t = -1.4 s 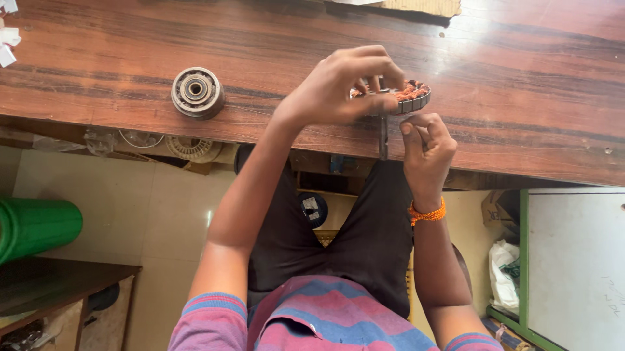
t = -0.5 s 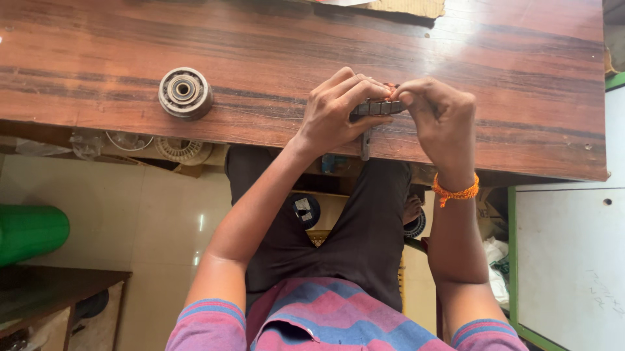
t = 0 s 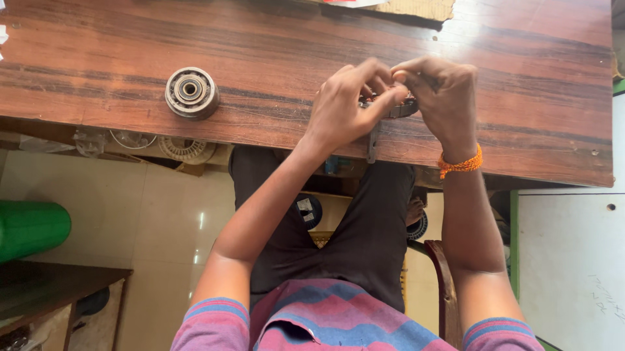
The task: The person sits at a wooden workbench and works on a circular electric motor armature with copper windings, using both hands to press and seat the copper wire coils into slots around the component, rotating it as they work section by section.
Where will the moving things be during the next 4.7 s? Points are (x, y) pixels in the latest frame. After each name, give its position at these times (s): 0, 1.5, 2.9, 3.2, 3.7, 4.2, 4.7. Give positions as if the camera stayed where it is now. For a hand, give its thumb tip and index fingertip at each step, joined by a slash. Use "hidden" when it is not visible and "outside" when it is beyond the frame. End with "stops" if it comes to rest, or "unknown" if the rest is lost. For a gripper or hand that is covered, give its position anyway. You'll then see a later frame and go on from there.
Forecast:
left hand: (404, 98)/(391, 82) (380, 129)/(396, 100) (396, 83)/(382, 79) (390, 79)/(395, 73) (374, 84)/(380, 80) (390, 117)/(396, 83) (387, 114)/(388, 86)
right hand: (399, 68)/(398, 66) (382, 127)/(383, 125) (397, 56)/(400, 57) (406, 57)/(419, 65) (370, 124)/(375, 131) (386, 119)/(387, 121) (405, 94)/(409, 94)

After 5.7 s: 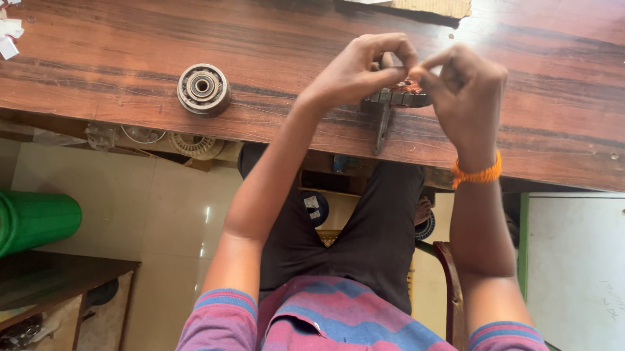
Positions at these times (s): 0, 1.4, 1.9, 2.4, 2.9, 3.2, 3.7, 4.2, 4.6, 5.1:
left hand: (411, 75)/(413, 70) (422, 121)/(424, 83) (412, 111)/(410, 84) (413, 109)/(409, 82) (414, 108)/(407, 81) (416, 71)/(419, 61) (394, 82)/(403, 78) (398, 85)/(402, 81) (414, 109)/(418, 81) (410, 113)/(413, 81)
right hand: (414, 64)/(425, 67) (423, 123)/(422, 124) (448, 104)/(448, 104) (428, 76)/(432, 76) (418, 50)/(422, 53) (422, 44)/(434, 49) (388, 117)/(395, 126) (407, 115)/(410, 128) (430, 114)/(431, 113) (421, 82)/(424, 81)

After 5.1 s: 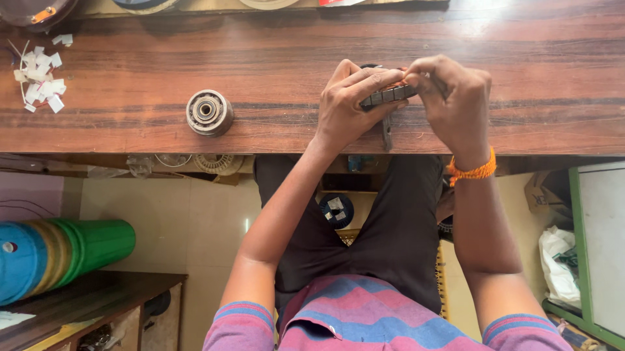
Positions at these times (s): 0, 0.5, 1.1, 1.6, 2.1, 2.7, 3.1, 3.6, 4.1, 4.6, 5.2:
left hand: (405, 104)/(401, 73) (402, 79)/(395, 45) (383, 81)/(391, 74) (391, 84)/(392, 72) (410, 101)/(404, 78) (405, 102)/(397, 82) (405, 68)/(406, 57) (385, 78)/(391, 74) (404, 112)/(388, 80) (401, 105)/(404, 78) (400, 106)/(402, 78)
right hand: (408, 72)/(411, 71) (403, 42)/(410, 40) (390, 112)/(395, 113) (412, 98)/(414, 101) (434, 98)/(435, 95) (408, 66)/(411, 61) (409, 45)/(426, 47) (392, 111)/(398, 118) (409, 100)/(411, 106) (440, 96)/(443, 96) (411, 62)/(415, 64)

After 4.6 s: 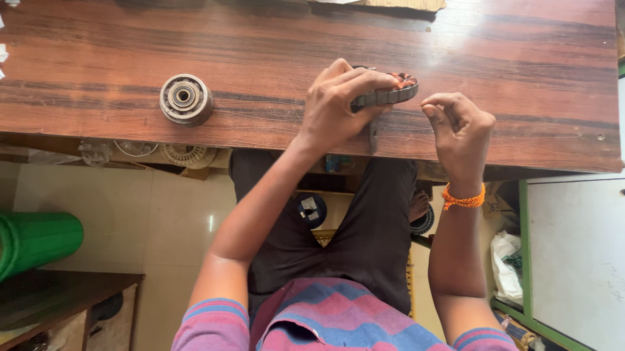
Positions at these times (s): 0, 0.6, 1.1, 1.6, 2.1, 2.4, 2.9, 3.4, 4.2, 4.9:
left hand: (388, 108)/(394, 82) (388, 109)/(393, 82) (389, 112)/(388, 86) (392, 75)/(397, 71) (376, 82)/(382, 76) (402, 114)/(394, 74) (393, 111)/(389, 87) (398, 104)/(383, 89) (375, 82)/(379, 78) (397, 116)/(399, 81)
right hand: (426, 103)/(428, 103) (403, 67)/(405, 69) (398, 51)/(400, 52) (406, 70)/(411, 71) (386, 114)/(390, 122) (401, 105)/(399, 99) (409, 94)/(412, 95) (395, 61)/(400, 63) (377, 115)/(381, 121) (384, 114)/(384, 103)

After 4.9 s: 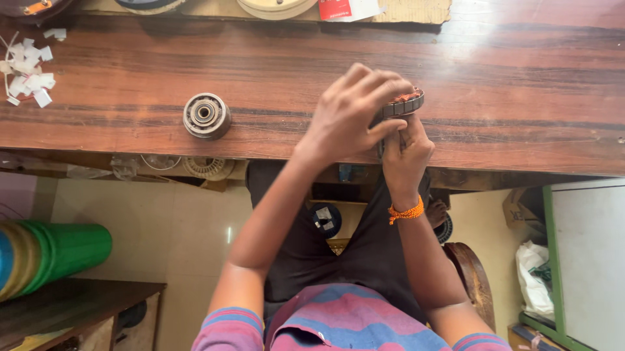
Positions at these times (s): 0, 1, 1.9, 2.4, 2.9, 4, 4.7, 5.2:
left hand: (404, 124)/(404, 91) (394, 125)/(397, 95) (393, 127)/(396, 100) (388, 131)/(383, 96) (401, 101)/(402, 88) (378, 107)/(380, 104) (393, 126)/(394, 93) (392, 125)/(394, 98)
right hand: (392, 124)/(392, 113) (423, 131)/(419, 134) (437, 124)/(419, 118) (412, 102)/(395, 88) (410, 103)/(396, 89) (375, 135)/(376, 136) (401, 126)/(397, 125) (404, 114)/(405, 116)

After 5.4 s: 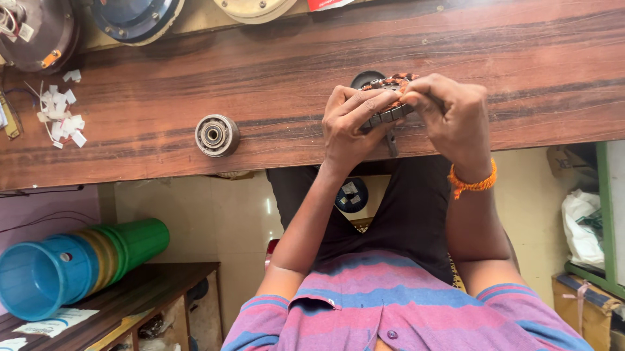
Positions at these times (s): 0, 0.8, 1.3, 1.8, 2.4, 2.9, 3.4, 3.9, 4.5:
left hand: (400, 120)/(395, 93) (409, 85)/(411, 71) (383, 96)/(386, 91) (381, 97)/(385, 91) (383, 102)/(392, 99) (406, 119)/(408, 91) (394, 127)/(394, 95) (396, 132)/(394, 94) (387, 98)/(395, 88)
right hand: (401, 92)/(407, 89) (409, 64)/(417, 70) (404, 145)/(403, 138) (402, 139)/(396, 134) (408, 132)/(403, 125) (416, 129)/(411, 122) (435, 141)/(422, 132) (421, 99)/(403, 84) (413, 122)/(405, 122)

